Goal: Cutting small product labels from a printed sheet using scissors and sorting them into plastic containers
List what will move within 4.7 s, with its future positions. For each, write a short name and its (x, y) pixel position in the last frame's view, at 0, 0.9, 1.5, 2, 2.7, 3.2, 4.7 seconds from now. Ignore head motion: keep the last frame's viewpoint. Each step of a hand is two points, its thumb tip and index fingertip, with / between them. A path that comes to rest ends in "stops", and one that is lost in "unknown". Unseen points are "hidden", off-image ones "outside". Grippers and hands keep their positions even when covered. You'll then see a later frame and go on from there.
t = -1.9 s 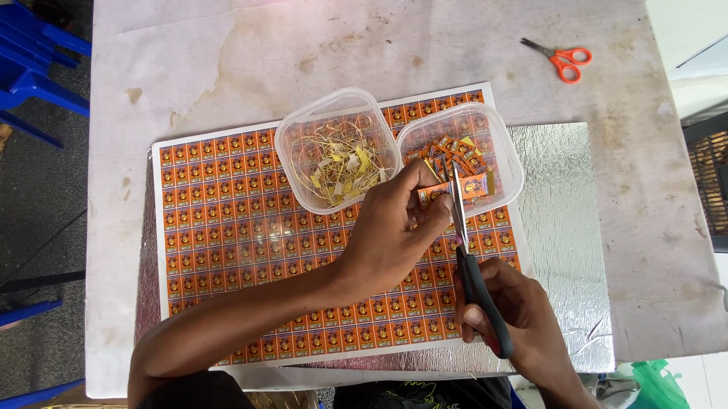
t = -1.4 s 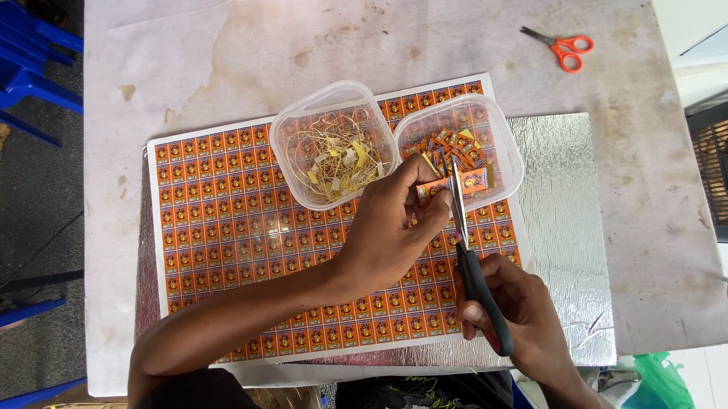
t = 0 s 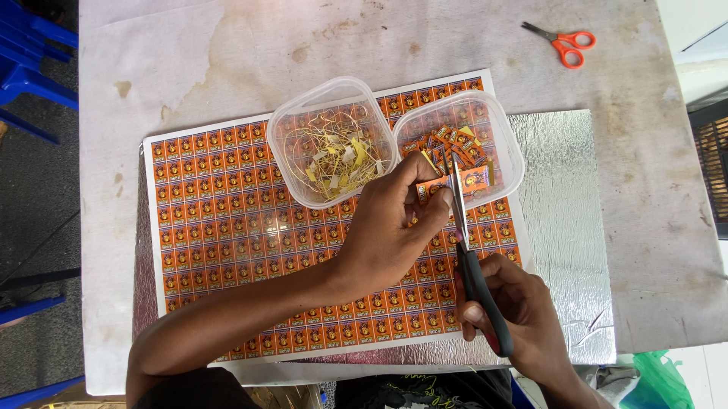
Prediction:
short strip of orange labels: (445, 184) (444, 184) (431, 193) stops
left hand: (449, 191)/(426, 201) (448, 193)/(425, 204) (449, 189)/(430, 212) (450, 191)/(429, 214) (452, 190)/(430, 217) (452, 190)/(431, 217) (453, 197)/(444, 182)

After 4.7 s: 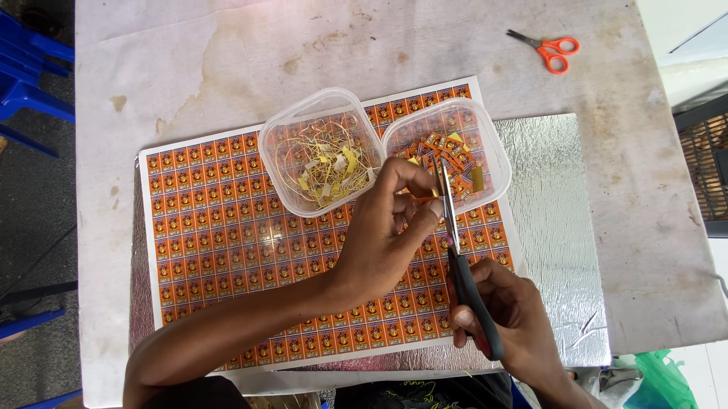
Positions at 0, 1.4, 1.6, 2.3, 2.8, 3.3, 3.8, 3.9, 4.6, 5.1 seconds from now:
large black-handled scissors: (456, 257) (496, 256) (500, 255) (449, 264) (385, 202) (395, 200) stops
short strip of orange labels: (424, 201) (432, 188) (431, 191) (376, 156) (320, 112) (336, 126) stops
left hand: (440, 203)/(432, 189) (439, 194)/(445, 191) (440, 196)/(452, 163) (390, 157)/(377, 176) (325, 118)/(325, 132) (348, 136)/(338, 136) (350, 134)/(339, 142) stops
right hand: (454, 312)/(463, 304) (504, 328)/(469, 288) (507, 327)/(471, 291) (450, 325)/(445, 292) (392, 267)/(393, 253) (398, 258)/(401, 246) (393, 264)/(401, 253) (392, 263)/(401, 254) (393, 266)/(401, 256) (391, 266)/(407, 261)

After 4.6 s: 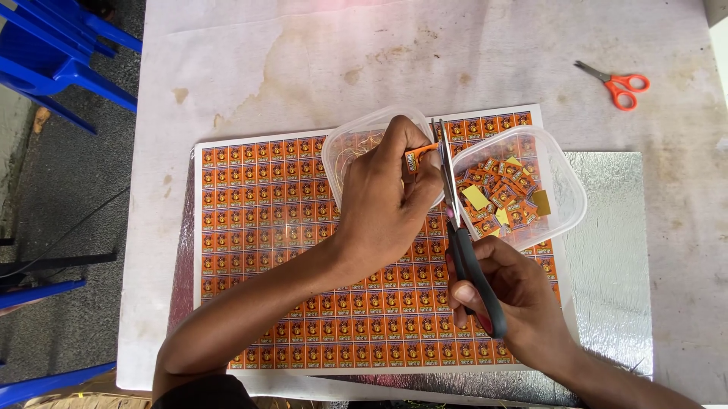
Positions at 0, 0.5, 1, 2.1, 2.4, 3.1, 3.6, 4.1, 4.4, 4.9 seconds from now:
large black-handled scissors: (456, 227) (455, 228) (457, 229) (455, 229) (457, 229) (463, 233) (555, 265) (711, 177) (605, 173) (472, 321)
short strip of orange labels: (421, 153) (420, 153) (424, 160) (422, 165) (426, 169) (316, 70) (430, 158) (474, 192) (497, 210) (497, 210)
clear plastic tub of yellow trimmings: (380, 162) (380, 162) (380, 162) (380, 162) (380, 162) (380, 162) (380, 162) (380, 162) (380, 162) (395, 141)
left hand: (430, 161)/(421, 167) (430, 159)/(420, 167) (433, 162)/(424, 176) (431, 168)/(426, 180) (434, 171)/(430, 184) (329, 79)/(324, 75) (440, 153)/(441, 159) (473, 198)/(513, 153) (402, 176)/(399, 94) (354, 98)/(350, 107)
right hand: (453, 291)/(458, 280) (450, 291)/(463, 287) (451, 292)/(463, 286) (450, 291)/(466, 284) (451, 290)/(467, 285) (455, 300)/(467, 284) (547, 366)/(510, 286) (676, 264)/(601, 230) (570, 272)/(565, 239) (518, 329)/(502, 296)

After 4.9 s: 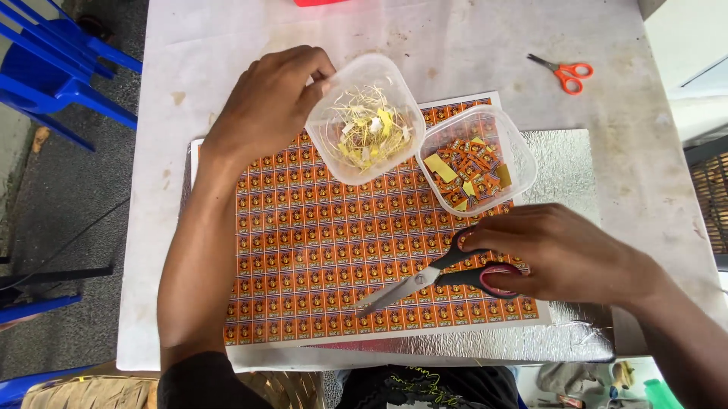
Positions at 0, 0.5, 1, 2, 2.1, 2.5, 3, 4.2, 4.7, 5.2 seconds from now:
large black-handled scissors: (438, 274) (436, 223) (490, 133) (491, 136) (498, 135) (553, 96) (474, 160) (551, 97) (529, 105) (516, 117)
short strip of orange labels: (440, 168) (440, 168) (444, 107) (456, 129) stops
clear plastic tub of yellow trimmings: (365, 119) (355, 83) (363, 62) (363, 74) stops
clear plastic tub of cut orange labels: (475, 160) (479, 142) (474, 93) (503, 127) stops
printed sheet of orange labels: (357, 224) (357, 224) (357, 224) (362, 242) (363, 244) (358, 239) (353, 241) (363, 254) hidden hidden
left hand: (328, 83)/(325, 91) (328, 44)/(330, 49) (331, 22)/(332, 24) (428, 377)/(452, 291) (429, 371)/(447, 298) (435, 374)/(439, 347) (418, 360)/(417, 345) (326, 385)/(349, 389) unknown
right hand: (478, 278)/(463, 249) (475, 235)/(472, 206) (520, 174)/(529, 132) (485, 189)/(497, 155) (491, 183)/(503, 151) (539, 149)/(530, 135) (472, 219)/(473, 168) (529, 146)/(536, 145) (515, 154)/(523, 152) (498, 177)/(506, 159)

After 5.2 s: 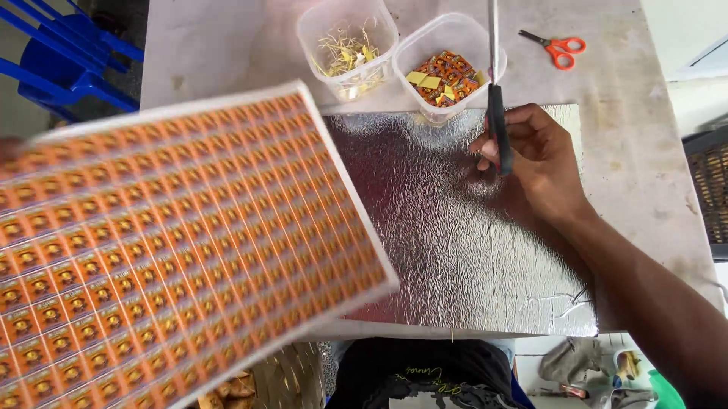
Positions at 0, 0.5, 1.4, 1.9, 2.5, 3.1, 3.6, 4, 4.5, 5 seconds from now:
large black-handled scissors: (495, 85) (501, 98) (473, 112) (492, 86) (620, 44) (556, 70) (566, 69) (543, 85) (540, 89) (509, 118)
printed sheet of orange labels: hidden hidden (355, 207) (353, 212) (334, 212) (339, 213) (334, 214) (322, 228) stops
right hand: (478, 146)/(488, 129) (480, 152)/(490, 125) (471, 162)/(478, 151) (476, 134)/(488, 116) (581, 80)/(601, 78) (529, 122)/(555, 112) (541, 121)/(561, 109) (519, 138)/(540, 128) (518, 141)/(539, 132) (496, 170)/(518, 161)

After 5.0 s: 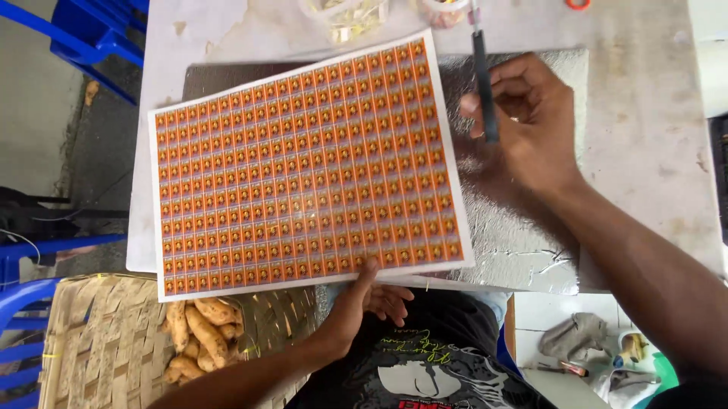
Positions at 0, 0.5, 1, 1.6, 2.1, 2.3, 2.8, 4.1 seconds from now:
large black-handled scissors: (478, 36) (485, 25) outside (572, 166) (524, 310) (498, 299) (468, 288) (475, 289)
printed sheet of orange labels: (301, 174) (302, 187) (315, 182) (305, 168) (302, 176) stops
left hand: (370, 258)/(411, 303) (404, 273)/(445, 287) (404, 251)/(415, 247) (442, 237)/(455, 237) (447, 218)/(484, 240) (444, 225)/(459, 256) (431, 234)/(430, 244) (449, 239)/(459, 257)
right hand: (463, 98)/(488, 89) (468, 90)/(490, 84) (523, 45)/(545, 44) (560, 252)/(546, 206) (521, 372)/(521, 342) (490, 357)/(499, 330) (470, 340)/(473, 322) (476, 340)/(484, 328)

